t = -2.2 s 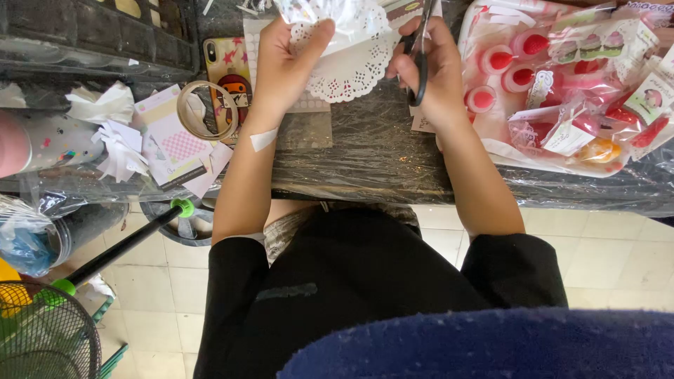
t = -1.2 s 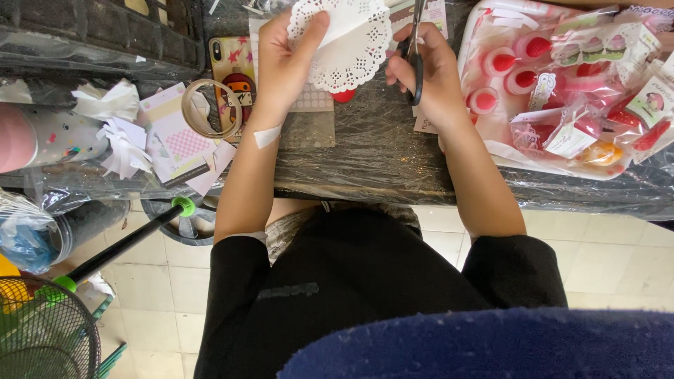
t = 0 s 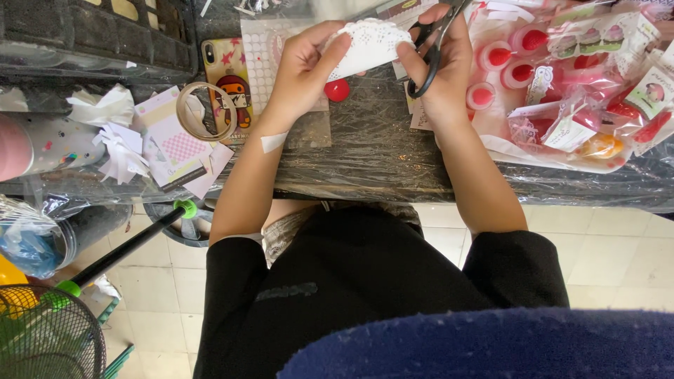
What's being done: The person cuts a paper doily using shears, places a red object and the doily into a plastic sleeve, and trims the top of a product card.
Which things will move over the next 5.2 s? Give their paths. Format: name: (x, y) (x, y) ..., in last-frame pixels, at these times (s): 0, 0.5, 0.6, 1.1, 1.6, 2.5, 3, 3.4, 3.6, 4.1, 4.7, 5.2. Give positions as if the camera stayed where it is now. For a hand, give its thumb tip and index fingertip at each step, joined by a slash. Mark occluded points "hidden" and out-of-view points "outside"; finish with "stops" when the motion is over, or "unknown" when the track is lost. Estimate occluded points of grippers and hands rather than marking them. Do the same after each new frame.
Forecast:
black-handled scissors: (438, 34) (427, 42) (422, 50) (376, 76) (386, 69) (438, 37) (398, 61) (382, 71) stops
white paper doily: (366, 46) (357, 44) (348, 36) (326, 34) (335, 30) (363, 41) (327, 22) (321, 26) stops
clear plastic sleeve: hidden hidden hidden hidden hidden (359, 79) (345, 67) stops
left hand: (348, 45)/(360, 30) (347, 37)/(348, 25) (336, 32)/(336, 19) (315, 28)/(304, 11) (314, 26)/(308, 10) (352, 52)/(352, 11) (333, 32)/(341, 30) (337, 40)/(338, 30) stops
right hand: (398, 48)/(423, 22) (389, 57)/(413, 29) (398, 68)/(402, 31) (362, 109)/(367, 80) (373, 104)/(373, 74) (395, 49)/(422, 29) (378, 93)/(382, 62) (369, 101)/(368, 72) (369, 99)/(369, 73) (370, 106)/(368, 78) (363, 103)/(368, 70) (363, 102)/(368, 76)

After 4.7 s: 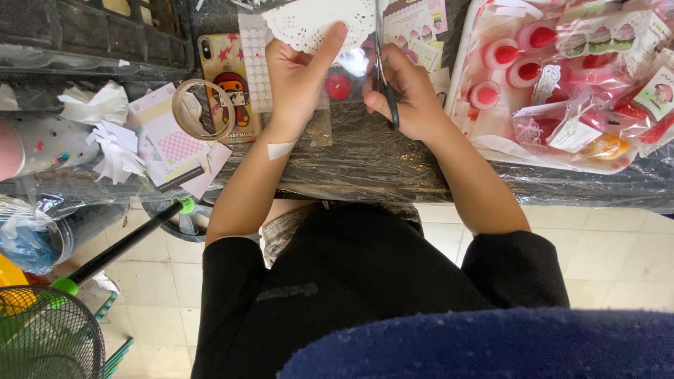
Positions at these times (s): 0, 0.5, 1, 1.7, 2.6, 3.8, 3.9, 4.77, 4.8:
black-handled scissors: (380, 69) (381, 69) (381, 69) (380, 69) (380, 68) (387, 64) (386, 64) (398, 57) (398, 57)
white paper doily: (320, 23) (321, 23) (321, 24) (322, 25) (322, 25) (334, 30) (334, 31) (322, 22) (323, 22)
left hand: (340, 35)/(341, 23) (338, 35)/(341, 28) (337, 35)/(340, 33) (337, 34)/(339, 35) (335, 33)/(339, 37) (347, 41)/(351, 40) (348, 41)/(354, 36) (328, 28)/(335, 30) (328, 28)/(336, 30)
right hand: (364, 101)/(370, 67) (364, 101)/(370, 74) (364, 101)/(370, 76) (361, 99)/(369, 78) (358, 97)/(371, 80) (363, 96)/(366, 64) (361, 96)/(367, 66) (370, 77)/(379, 57) (370, 74)/(381, 54)

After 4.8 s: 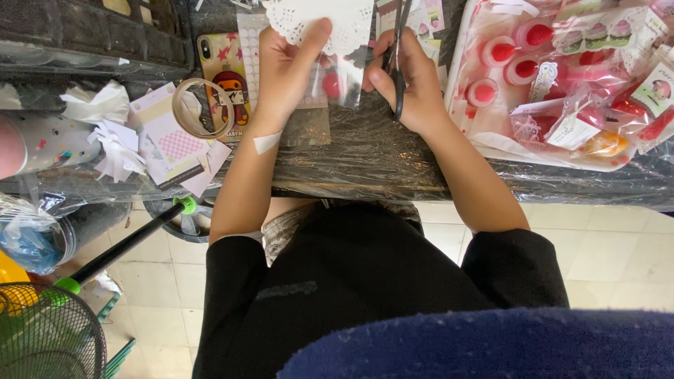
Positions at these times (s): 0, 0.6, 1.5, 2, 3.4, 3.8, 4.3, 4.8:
black-handled scissors: (396, 55) (435, 38) (431, 41) (436, 36) (380, 68) stops
white paper doily: (320, 21) (343, 43) (363, 92) (384, 67) (325, 26) (333, 31) stops
clear plastic sleeve: (333, 72) (334, 89) (326, 115) (362, 114) (339, 78) (349, 79) (345, 82) (344, 83)
left hand: (326, 27)/(333, 30) (347, 53)/(345, 7) (292, 52)/(356, 45) (363, 73)/(362, 36) (335, 36)/(337, 29) (344, 43)/(344, 32) stops
right hand: (368, 72)/(379, 52) (397, 44)/(417, 31) (379, 69)/(410, 37) (402, 70)/(424, 19) (379, 105)/(362, 83) (382, 107)/(362, 82) (380, 107)/(360, 78) (374, 107)/(359, 71)

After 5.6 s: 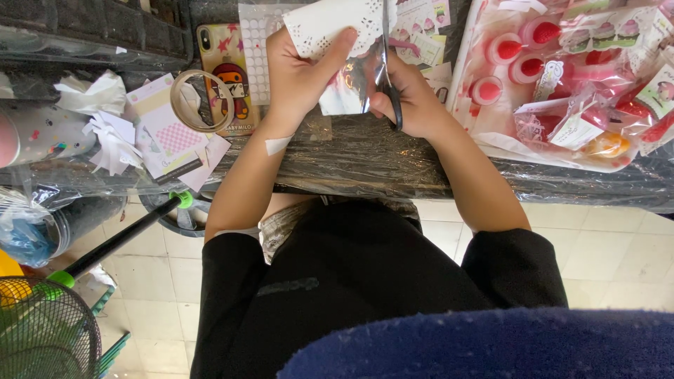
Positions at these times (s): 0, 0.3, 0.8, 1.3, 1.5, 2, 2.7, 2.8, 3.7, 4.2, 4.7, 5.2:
black-handled scissors: (385, 67) (385, 65) (384, 64) (394, 65) (392, 63) (391, 64) (395, 63) (395, 63) (430, 40) (445, 33) (442, 34) (429, 40)
white paper doily: (335, 26) (335, 26) (334, 26) (349, 34) (347, 34) (346, 34) (351, 39) (351, 39) (350, 41) (357, 48) (360, 59) (363, 78)
clear plastic sleeve: (345, 80) (346, 80) (343, 80) (354, 86) (352, 86) (348, 87) (356, 92) (356, 92) (341, 88) (348, 86) (354, 86) hidden
left hand: (350, 38)/(349, 29) (349, 36)/(349, 25) (349, 37)/(348, 29) (361, 47)/(363, 42) (361, 46)/(363, 36) (360, 47)/(361, 32) (364, 53)/(366, 37) (363, 51)/(366, 36) (339, 27)/(351, 26) (343, 29)/(358, 34) (348, 34)/(357, 40) (364, 52)/(364, 57)
right hand: (372, 103)/(370, 87) (372, 102)/(367, 85) (367, 99)/(367, 83) (380, 97)/(369, 75) (377, 95)/(369, 75) (375, 93)/(377, 83) (378, 89)/(366, 59) (376, 89)/(365, 59) (396, 40)/(409, 29) (396, 42)/(425, 23) (393, 44)/(425, 25) (377, 61)/(406, 35)

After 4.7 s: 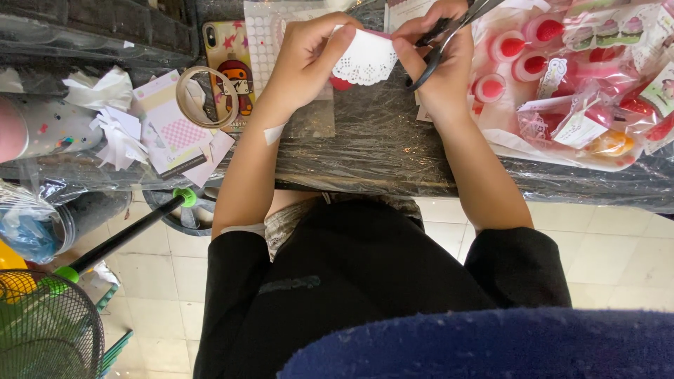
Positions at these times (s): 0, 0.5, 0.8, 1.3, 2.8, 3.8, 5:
black-handled scissors: (447, 32) (434, 38) (430, 41) (418, 40) (442, 35) (448, 35) (435, 41)
white paper doily: (364, 57) (366, 76) (364, 74) (350, 66) (361, 40) (367, 26) (378, 27)
clear plastic sleeve: (358, 84) hidden hidden hidden (393, 20) (349, 13) hidden
left hand: (352, 31)/(361, 38) (368, 50)/(368, 55) (363, 45)/(361, 55) (346, 24)/(359, 41) (360, 53)/outside (360, 42)/outside (365, 46)/(365, 34)
right hand: (398, 41)/(429, 22) (381, 59)/(410, 32) (379, 61)/(409, 42) (374, 68)/(395, 43) (386, 46)/(419, 32) (391, 46)/(427, 28) (376, 53)/(417, 34)

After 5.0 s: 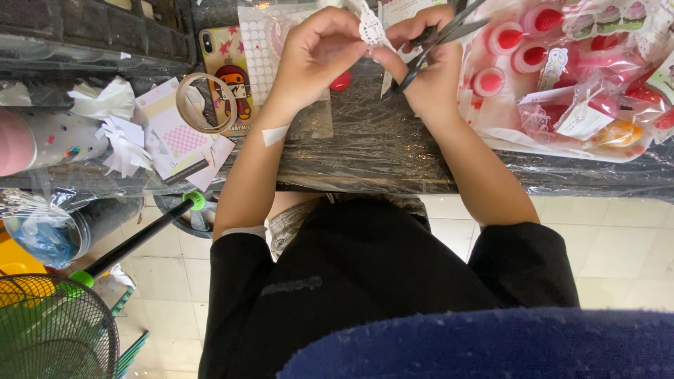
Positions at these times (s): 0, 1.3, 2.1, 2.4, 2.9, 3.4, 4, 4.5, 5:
black-handled scissors: (432, 40) (458, 22) (451, 26) (446, 23) (449, 24) (376, 68) stops
white paper doily: (374, 28) (375, 24) (383, 30) (378, 21) (373, 17) (314, 10) (346, 12) (353, 18) (350, 23)
clear plastic sleeve: hidden (297, 20) (342, 27) (338, 21) (320, 18) (276, 18) (289, 17) (295, 21) (295, 25)
left hand: (362, 48)/(360, 36) (312, 16)/outside (358, 39)/outside (350, 28)/outside (343, 20)/outside (303, 3)/outside (320, 8)/outside (334, 25)/(336, 17) (338, 30)/(340, 23)
right hand: (373, 54)/(413, 33) (421, 14)/(448, 8) (406, 35)/(436, 17) (413, 21)/(439, 13) (426, 12)/(442, 7) (366, 103)/(367, 92) (361, 104)/(366, 99) (371, 104)/(369, 100) (374, 109)/(369, 100)

